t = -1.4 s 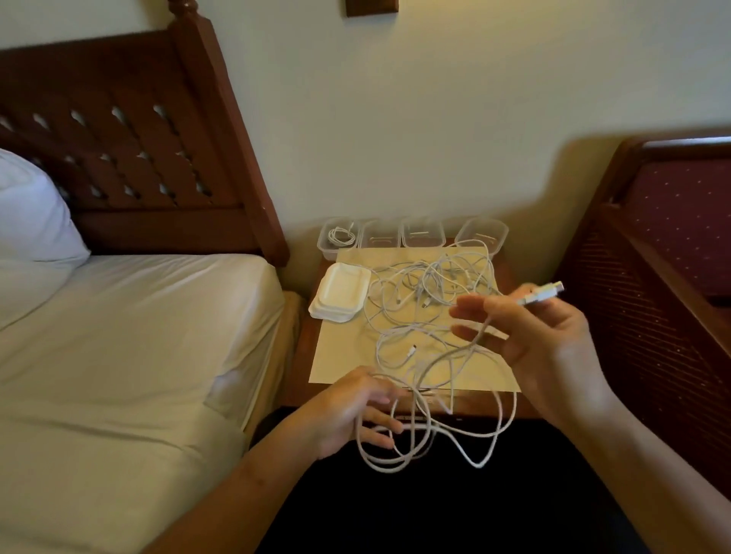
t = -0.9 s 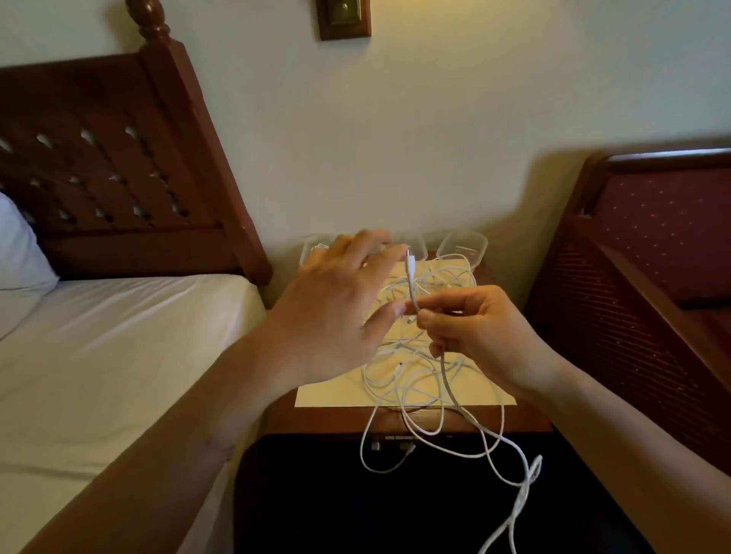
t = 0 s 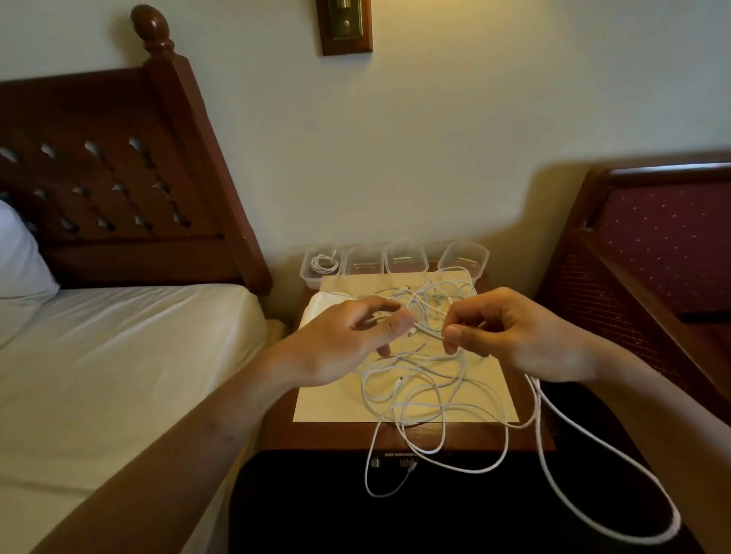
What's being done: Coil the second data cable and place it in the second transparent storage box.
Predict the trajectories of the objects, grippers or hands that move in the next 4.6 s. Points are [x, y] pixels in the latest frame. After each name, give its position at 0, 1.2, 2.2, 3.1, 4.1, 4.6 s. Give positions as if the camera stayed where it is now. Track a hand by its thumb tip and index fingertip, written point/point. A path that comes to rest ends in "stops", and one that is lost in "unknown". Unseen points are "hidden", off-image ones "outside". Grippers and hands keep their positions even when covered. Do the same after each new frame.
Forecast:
white braided USB data cable: [532, 388] [421, 362] [423, 257] [408, 281] [384, 304] [403, 273]
left hand: [412, 311]/[412, 317] [407, 344]/[436, 287] [340, 258]/[360, 259] [355, 270]/[354, 285] [397, 266]/[408, 248] [411, 274]/[429, 259]
right hand: [443, 330]/[449, 355] [418, 371]/[408, 372] [468, 283]/[411, 316] [473, 337]/[397, 312] [414, 322]/[396, 326] [412, 331]/[396, 331]

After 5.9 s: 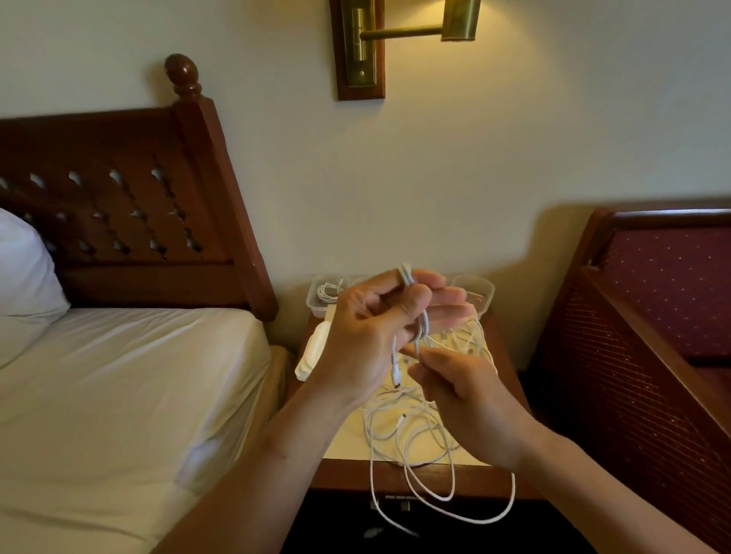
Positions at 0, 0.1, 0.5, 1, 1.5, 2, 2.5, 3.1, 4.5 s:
white braided USB data cable: [415, 314] [423, 304] [421, 303] [424, 379] [432, 395] [457, 367] [419, 338] [435, 385] [427, 281]
left hand: [423, 292]/[442, 287] [431, 300]/[446, 300] [427, 289]/[439, 298] [442, 349]/[439, 384] [448, 373]/[474, 382] [451, 356]/[471, 376] [431, 334]/[445, 332] [443, 349]/[457, 388] [432, 271]/[448, 270]
right hand: [417, 367]/[415, 385] [412, 369]/[426, 392] [406, 364]/[401, 368] [435, 382]/[439, 373] [455, 359]/[451, 350] [458, 320]/[440, 332] [418, 395]/[415, 408] [453, 359]/[458, 349] [434, 362]/[415, 363]

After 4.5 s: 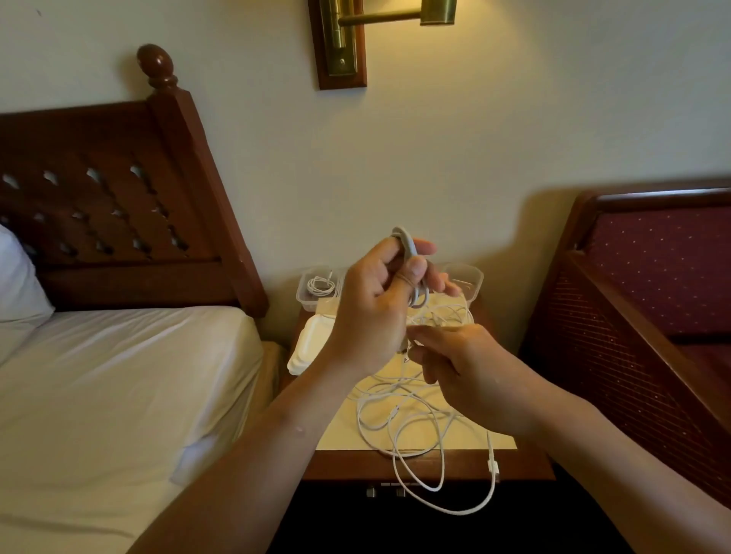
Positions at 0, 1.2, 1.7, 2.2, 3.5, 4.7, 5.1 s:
white braided USB data cable: [411, 270] [412, 348] [414, 358] [420, 351] [404, 341] [415, 345] [435, 339]
left hand: [415, 260]/[432, 257] [397, 346]/[390, 372] [407, 358]/[393, 378] [423, 340]/[444, 370] [403, 339]/[395, 361] [398, 303]/[415, 343] [418, 293]/[432, 319]
right hand: [421, 350]/[402, 352] [491, 401]/[481, 403] [447, 348]/[449, 308] [439, 304]/[425, 303] [423, 373]/[404, 382] [434, 325]/[417, 331] [443, 317]/[432, 332]

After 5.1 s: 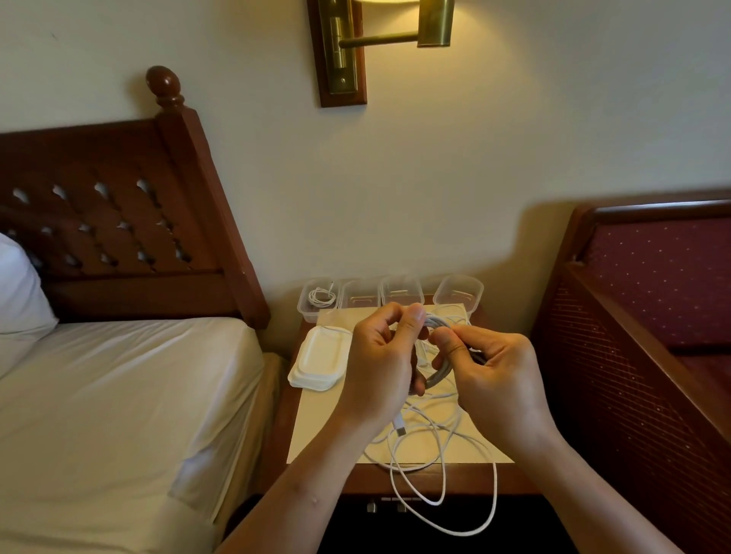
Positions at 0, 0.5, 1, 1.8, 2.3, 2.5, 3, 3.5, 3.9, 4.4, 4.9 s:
left hand: [415, 307]/[429, 332] [412, 316]/[414, 347] [419, 302]/[424, 336] [402, 303]/[426, 319] [408, 315]/[431, 332] [411, 302]/[426, 335] [408, 299]/[430, 330] [422, 304]/[440, 334] [414, 297]/[433, 323] [424, 291]/[433, 328] [416, 295]/[422, 330]
right hand: [440, 330]/[429, 345] [468, 345]/[451, 333] [459, 310]/[449, 295] [420, 361]/[430, 328] [416, 337]/[419, 327] [440, 294]/[453, 287] [428, 323]/[423, 309] [439, 359]/[451, 307] [434, 332]/[439, 320] [462, 309]/[450, 310] [441, 322]/[453, 268]

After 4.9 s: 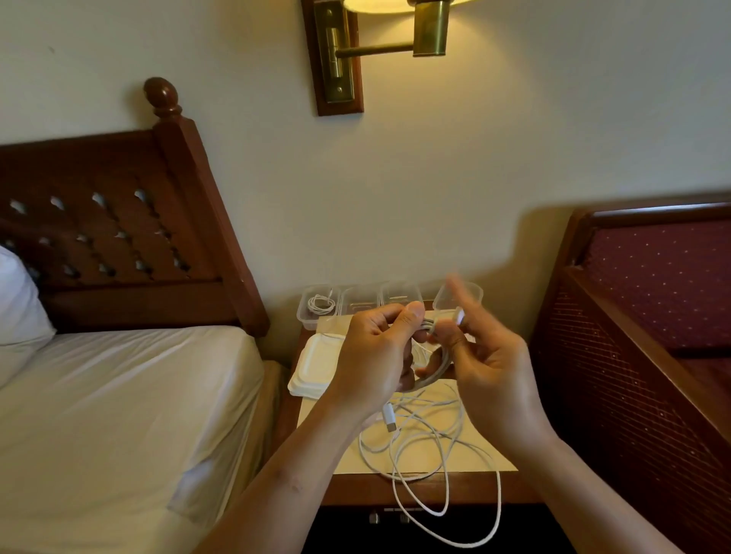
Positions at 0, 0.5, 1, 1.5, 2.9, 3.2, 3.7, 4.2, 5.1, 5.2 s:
white braided USB data cable: [429, 354] [424, 368] [440, 349] [426, 351] [449, 373] [445, 378] [438, 364] [430, 366] [429, 366] [426, 373]
left hand: [416, 304]/[423, 339] [420, 325]/[426, 352] [398, 351]/[407, 362] [411, 338]/[407, 330] [427, 352]/[449, 361] [408, 352]/[422, 368] [393, 346]/[402, 365] [385, 359]/[392, 367] [386, 349]/[393, 363] [384, 355]/[390, 369]
right hand: [442, 331]/[453, 276] [431, 339]/[418, 349] [457, 328]/[447, 317] [439, 324]/[433, 317] [453, 339]/[432, 352] [457, 345]/[445, 356] [454, 344]/[447, 326] [439, 349]/[436, 340] [454, 350]/[446, 354] [449, 359]/[443, 364]

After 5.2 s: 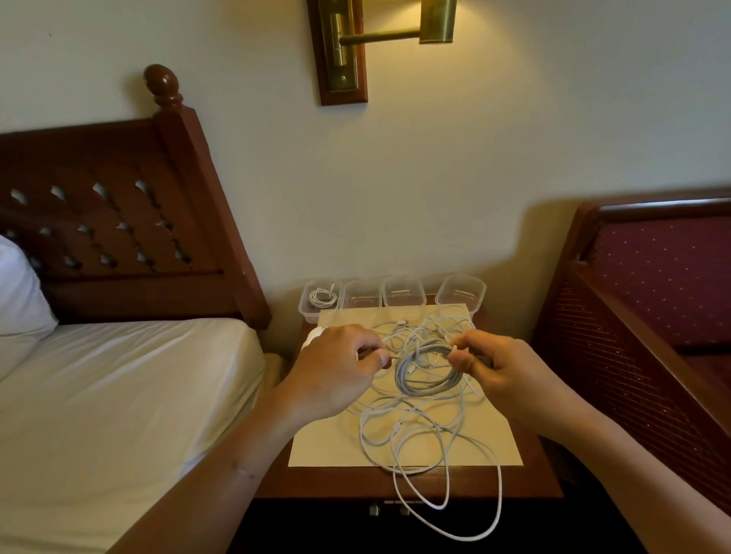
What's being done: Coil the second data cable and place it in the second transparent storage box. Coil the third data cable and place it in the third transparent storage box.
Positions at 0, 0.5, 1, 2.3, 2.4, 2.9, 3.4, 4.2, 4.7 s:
white braided USB data cable: [428, 368] [426, 361] [395, 342] [327, 308] [326, 309] [321, 308] [321, 304] [323, 296] [323, 296]
left hand: [386, 349]/[392, 364] [383, 339]/[392, 346] [358, 332]/[375, 328] [297, 308]/[302, 315] [298, 307]/[303, 314] [300, 306]/[303, 312] [298, 303]/[303, 309] [356, 332]/[359, 331] [301, 299]/[298, 300]
right hand: [452, 354]/[445, 359] [447, 344]/[435, 345] [414, 326]/[404, 338] [323, 297]/[329, 292] [324, 298]/[326, 293] [320, 307]/[318, 307] [317, 304]/[319, 298] [391, 334]/[390, 332] [331, 280]/[334, 286]

